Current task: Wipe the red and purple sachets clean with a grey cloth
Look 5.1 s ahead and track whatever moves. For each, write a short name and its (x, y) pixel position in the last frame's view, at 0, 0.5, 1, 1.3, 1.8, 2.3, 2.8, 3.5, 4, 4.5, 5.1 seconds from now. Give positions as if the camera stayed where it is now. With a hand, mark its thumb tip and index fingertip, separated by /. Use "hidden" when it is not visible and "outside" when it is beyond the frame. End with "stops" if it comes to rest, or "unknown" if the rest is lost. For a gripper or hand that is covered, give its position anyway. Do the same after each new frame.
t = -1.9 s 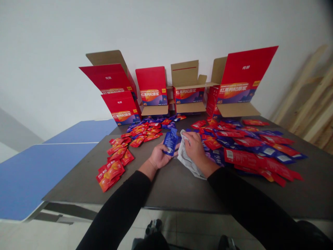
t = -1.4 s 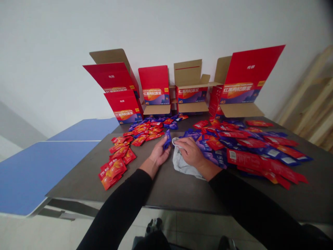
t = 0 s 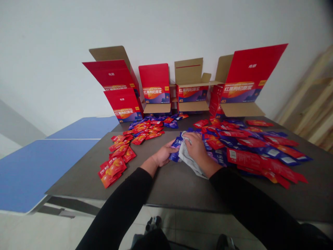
grey cloth: (188, 158) (180, 164) (182, 164) (186, 159) (185, 158) (183, 161) stops
purple sachet: (177, 147) (169, 141) (174, 148) (176, 149) (166, 141) (177, 129) (193, 133) stops
purple sachet: hidden hidden hidden hidden hidden hidden hidden hidden (173, 122) (172, 128) (159, 137)
left hand: (181, 151)/(182, 140) (167, 136)/(175, 141) (178, 141)/(182, 146) (180, 143)/(185, 147) (167, 141)/(172, 136) (177, 125)/(181, 126) (193, 128)/(192, 130) (178, 126)/(167, 122) (178, 124)/(170, 121) (170, 131)/(169, 127) (166, 141)/(164, 136)
right hand: (187, 139)/(182, 136) (174, 154)/(168, 153) (177, 147)/(170, 144) (184, 139)/(180, 135) (184, 140)/(180, 137) (181, 144)/(175, 140) (181, 144)/(174, 141) (181, 145)/(174, 141) (181, 145)/(174, 141) (180, 144)/(175, 140) (181, 143)/(175, 138)

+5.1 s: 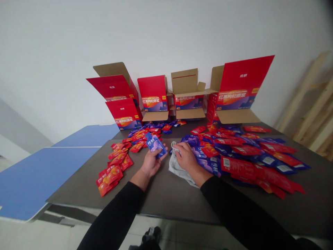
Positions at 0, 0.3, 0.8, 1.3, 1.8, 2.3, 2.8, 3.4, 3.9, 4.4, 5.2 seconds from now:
grey cloth: (177, 168) (175, 172) (174, 174) (179, 170) (184, 166) (172, 176) (176, 172) (183, 166) (181, 166) (175, 176) (178, 174)
purple sachet: (156, 145) (161, 145) (166, 145) (172, 153) (172, 153) (165, 149) (169, 159) (169, 156) (164, 148) (165, 151) (170, 152)
left hand: (162, 149)/(160, 144) (161, 146)/(166, 145) (160, 143)/(172, 145) (169, 148)/(178, 151) (167, 147)/(175, 150) (161, 144)/(169, 152) (172, 151)/(175, 155) (169, 151)/(172, 157) (162, 146)/(163, 143) (161, 146)/(169, 143) (169, 148)/(171, 148)
right hand: (177, 151)/(171, 146) (172, 156)/(165, 153) (167, 164)/(160, 165) (176, 151)/(168, 148) (183, 146)/(178, 140) (166, 168)/(156, 169) (172, 154)/(165, 151) (182, 145)/(179, 142) (180, 147)/(177, 144) (167, 166)/(162, 167) (173, 153)/(168, 151)

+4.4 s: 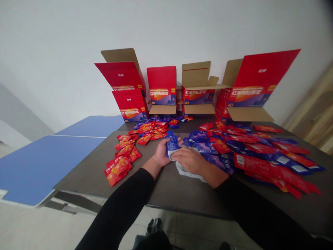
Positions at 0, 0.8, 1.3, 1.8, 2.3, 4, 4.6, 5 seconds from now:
grey cloth: (185, 170) (188, 168) (191, 163) (186, 170) (190, 164) (185, 166) stops
purple sachet: (173, 145) (179, 146) (175, 142) (176, 144) (179, 152) (205, 135) (197, 127) (197, 127)
left hand: (171, 139)/(178, 137) (179, 141)/(182, 142) (169, 136)/(177, 135) (173, 138)/(182, 145) (183, 149)/(184, 150) (210, 138)/(209, 133) (184, 122)/(184, 122) (178, 125)/(172, 121)
right hand: (178, 159)/(171, 160) (184, 147)/(178, 145) (190, 141)/(186, 138) (178, 159)/(169, 159) (187, 144)/(181, 140) (183, 150)/(177, 147) stops

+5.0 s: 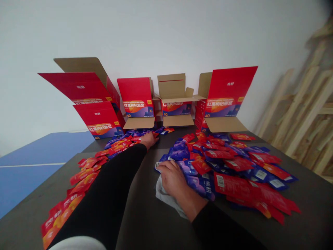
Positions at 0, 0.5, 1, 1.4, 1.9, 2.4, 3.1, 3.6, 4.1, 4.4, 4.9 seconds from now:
grey cloth: (165, 194) (165, 194) (165, 193) (166, 192) (164, 196) (165, 198) (174, 188) (161, 203) (164, 198) (169, 190) (174, 181)
red sachet: hidden hidden (153, 134) (143, 150) (148, 162) (154, 160) (159, 173) (152, 165) (156, 177) (156, 178) (155, 170)
left hand: (159, 139)/(152, 135) (158, 138)/(156, 137) (154, 136)/(154, 136) (144, 159)/(145, 153) (149, 164)/(153, 158) (150, 159)/(160, 161) (157, 167)/(163, 164) (148, 159)/(159, 166) (160, 170)/(164, 175) (160, 169)/(164, 176) (153, 166)/(160, 168)
right hand: (163, 174)/(154, 170) (163, 174)/(154, 170) (163, 172)/(154, 169) (165, 170)/(156, 166) (161, 173)/(153, 169) (154, 183)/(146, 183) (172, 161)/(164, 156) (151, 189)/(142, 189) (157, 175)/(150, 174) (166, 165)/(159, 162) (172, 156)/(173, 150)

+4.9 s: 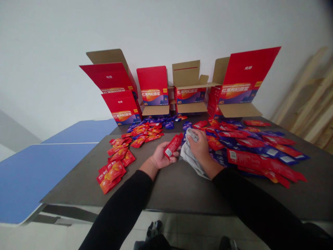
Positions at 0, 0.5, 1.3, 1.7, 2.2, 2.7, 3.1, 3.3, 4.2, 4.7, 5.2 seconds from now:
grey cloth: (190, 156) (184, 162) (184, 163) (188, 158) (178, 168) (184, 161) (186, 158) (186, 158) (182, 168) stops
red sachet: (174, 145) (167, 140) (174, 151) (176, 152) (170, 144) (173, 153) (173, 153) (171, 150) (195, 128) (196, 128) (198, 128)
left hand: (172, 142)/(178, 144) (171, 141)/(169, 134) (175, 140)/(185, 145) (176, 143)/(185, 149) (169, 138)/(176, 145) (177, 142)/(185, 146) (176, 153)/(182, 145) (172, 152)/(179, 145) (195, 130)/(195, 126) unknown
right hand: (189, 135)/(189, 131) (182, 143)/(179, 140) (180, 146)/(173, 144) (188, 140)/(183, 135) (171, 157)/(164, 157) (181, 143)/(177, 138) (185, 140)/(181, 136) (187, 139)/(184, 136) (175, 154)/(175, 154) (174, 154)/(174, 152) (176, 154)/(175, 155)

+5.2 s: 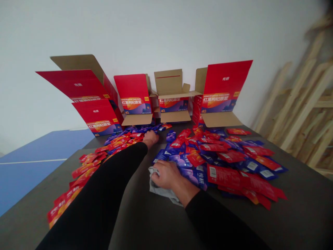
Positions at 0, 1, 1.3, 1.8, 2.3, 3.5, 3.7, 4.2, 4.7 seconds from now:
grey cloth: (161, 190) (160, 187) (162, 186) (161, 184) (160, 188) (163, 187) (158, 190) (161, 189) (170, 178)
purple sachet: hidden (151, 136) (140, 149) (146, 157) (151, 154) (149, 159) (148, 158) (154, 163) (156, 164)
left hand: (158, 135)/(153, 134) (152, 132)/(155, 138) (135, 148)/(146, 149) (142, 152)/(153, 155) (146, 153)/(159, 154) (145, 153)/(155, 153) (144, 152)/(155, 155) (155, 157)/(162, 162) (155, 161)/(162, 157)
right hand: (154, 173)/(155, 172) (155, 172)/(155, 171) (158, 169)/(156, 168) (159, 162)/(156, 158) (151, 176)/(141, 175) (160, 163)/(151, 159) (149, 179)/(140, 180) (156, 168)/(147, 167) (169, 152)/(166, 147)

